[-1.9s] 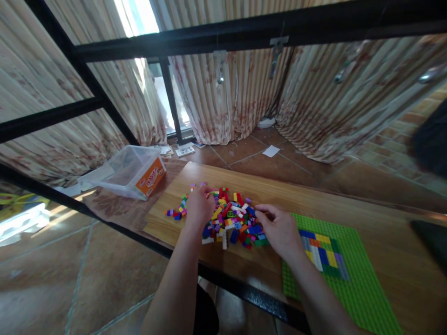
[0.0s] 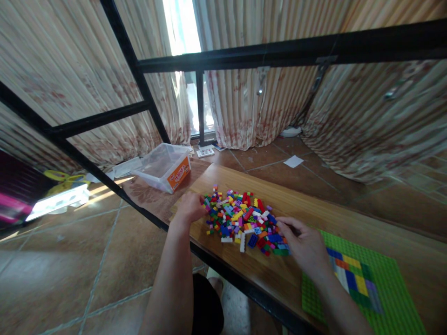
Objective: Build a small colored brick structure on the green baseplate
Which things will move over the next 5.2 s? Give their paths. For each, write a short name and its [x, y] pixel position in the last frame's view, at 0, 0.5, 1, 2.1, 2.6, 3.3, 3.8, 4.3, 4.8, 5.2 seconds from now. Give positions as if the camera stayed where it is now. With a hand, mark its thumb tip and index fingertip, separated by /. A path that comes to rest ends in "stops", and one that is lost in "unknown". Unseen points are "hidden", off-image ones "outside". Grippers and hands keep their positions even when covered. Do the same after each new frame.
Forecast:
long light blue brick: hidden hidden [278, 209] [284, 211] [277, 220] [278, 226] stops
left hand: [207, 211]/[205, 206] [230, 210]/[228, 202] [282, 223]/[279, 211] [269, 204]/[271, 209] [253, 207]/[258, 207] [238, 208]/[245, 204] [191, 202]/[193, 196] [200, 217]/[208, 210] [217, 217]/[213, 216] [239, 219]/[240, 220]
right hand: [279, 222]/[274, 221] [273, 218]/[265, 218] [281, 215]/[274, 215] [285, 215]/[282, 215] [287, 225]/[284, 225] [283, 273]/[280, 275] [251, 270]/[247, 276] [247, 252]/[241, 253] [248, 253]/[241, 254] [260, 235]/[253, 231]

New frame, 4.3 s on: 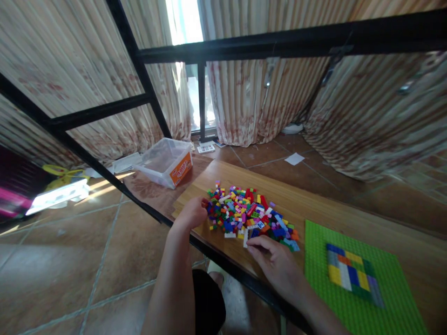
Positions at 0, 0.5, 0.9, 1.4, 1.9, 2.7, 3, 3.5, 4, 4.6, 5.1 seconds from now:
small purple brick: hidden hidden hidden [285, 229] [290, 223] [290, 223] [294, 222] [292, 224] [293, 222] [295, 225] [306, 221]
small dark green brick: hidden hidden hidden hidden hidden hidden [291, 217] [291, 217] [267, 210] [216, 248] hidden
left hand: [202, 213]/[211, 206] [220, 213]/[216, 211] [244, 215]/[243, 215] [292, 229]/[287, 229] [295, 225]/[294, 221] [292, 227]/[297, 223] [294, 223]/[296, 220] [296, 223]/[295, 220] [294, 223]/[293, 222] [286, 220]/[288, 220] [270, 218]/[275, 221]
right hand: [250, 247]/[244, 248] [251, 248]/[244, 249] [265, 231]/[257, 227] [290, 221]/[284, 226] [304, 219]/[295, 223] [299, 221]/[293, 225] [302, 219]/[296, 225] [298, 221]/[293, 224] [299, 220]/[294, 222] [298, 222]/[297, 222] [306, 219]/[304, 215]

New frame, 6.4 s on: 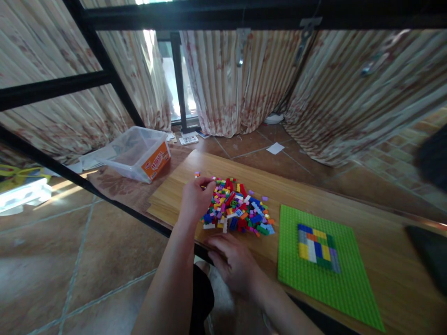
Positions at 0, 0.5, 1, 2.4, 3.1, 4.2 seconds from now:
lime green brick: hidden hidden hidden hidden [263, 192] [297, 205]
long white brick: [225, 226] [229, 219] [236, 223] stops
left hand: [213, 183]/[217, 185] [202, 180]/[205, 180] [180, 179]/[183, 177] [196, 187]/[198, 187] [259, 192]/[258, 188] [272, 196]/[268, 192]
right hand: [212, 253]/[203, 249] [229, 230]/[221, 225] [199, 239]/[188, 234] [200, 232]/[193, 224] [270, 196]/[271, 190] [302, 205]/[296, 198]

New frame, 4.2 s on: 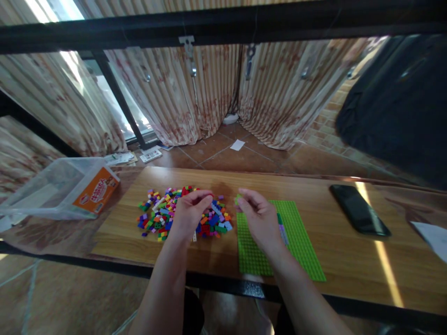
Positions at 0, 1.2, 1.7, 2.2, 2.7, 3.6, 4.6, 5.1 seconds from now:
lime green brick: [237, 199] [234, 208] [235, 205] [249, 199] [250, 198] [263, 195] [254, 211] [258, 212]
left hand: [214, 198]/[213, 194] [197, 212]/[203, 204] [186, 211]/[197, 205] [211, 214]/[214, 205] [229, 221]/[231, 222] [233, 216]/[239, 211] [255, 225]/[251, 203] [256, 225]/[252, 203]
right hand: [238, 199]/[236, 193] [236, 211]/[232, 207] [237, 210]/[234, 204] [246, 202]/[246, 196] [250, 199]/[249, 195] [265, 199]/[260, 193] [270, 214]/[254, 210] [265, 214]/[255, 200]

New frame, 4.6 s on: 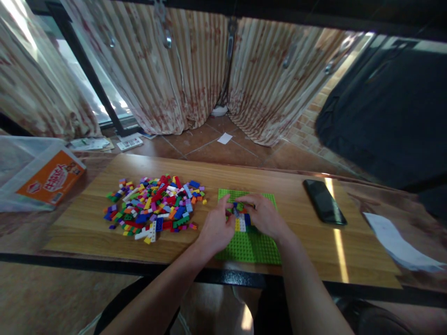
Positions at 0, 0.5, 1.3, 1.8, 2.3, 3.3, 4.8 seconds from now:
left hand: [232, 217]/[230, 195] [233, 217]/[230, 196] [232, 218]/[229, 195] [233, 219]/[231, 195] [229, 217]/[228, 194] [154, 180]/[153, 172] [165, 188]/[167, 183]
right hand: [247, 206]/[233, 203] [242, 206]/[234, 192] [238, 210]/[233, 195] [238, 209]/[231, 196] [239, 209]/[237, 192] [234, 208]/[234, 206] [184, 207]/[186, 193]

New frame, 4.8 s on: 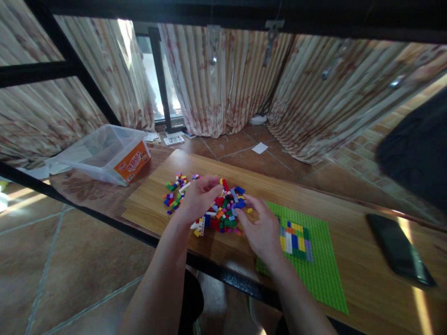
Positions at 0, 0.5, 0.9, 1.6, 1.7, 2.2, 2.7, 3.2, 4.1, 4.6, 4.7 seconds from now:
dark blue brick: [240, 205] [258, 208] [299, 212] [290, 222] [290, 221] [292, 222] stops
left hand: [225, 188]/[224, 183] [258, 206]/[258, 206] [273, 218]/[276, 214] [279, 230]/[286, 216] [282, 233]/[289, 218] [289, 237]/[289, 221] [287, 235]/[289, 221] [296, 237]/[296, 217] [301, 246]/[297, 229] [251, 206]/[261, 201] [228, 188]/[237, 184]
right hand: [238, 210]/[240, 196] [258, 213]/[251, 202] [303, 216]/[298, 211] [291, 226]/[289, 220] [290, 225]/[288, 220] [290, 225]/[287, 219] [290, 226]/[289, 219] [305, 217]/[296, 217] [305, 216]/[297, 214] [282, 201]/[278, 199] [267, 206]/[263, 203]

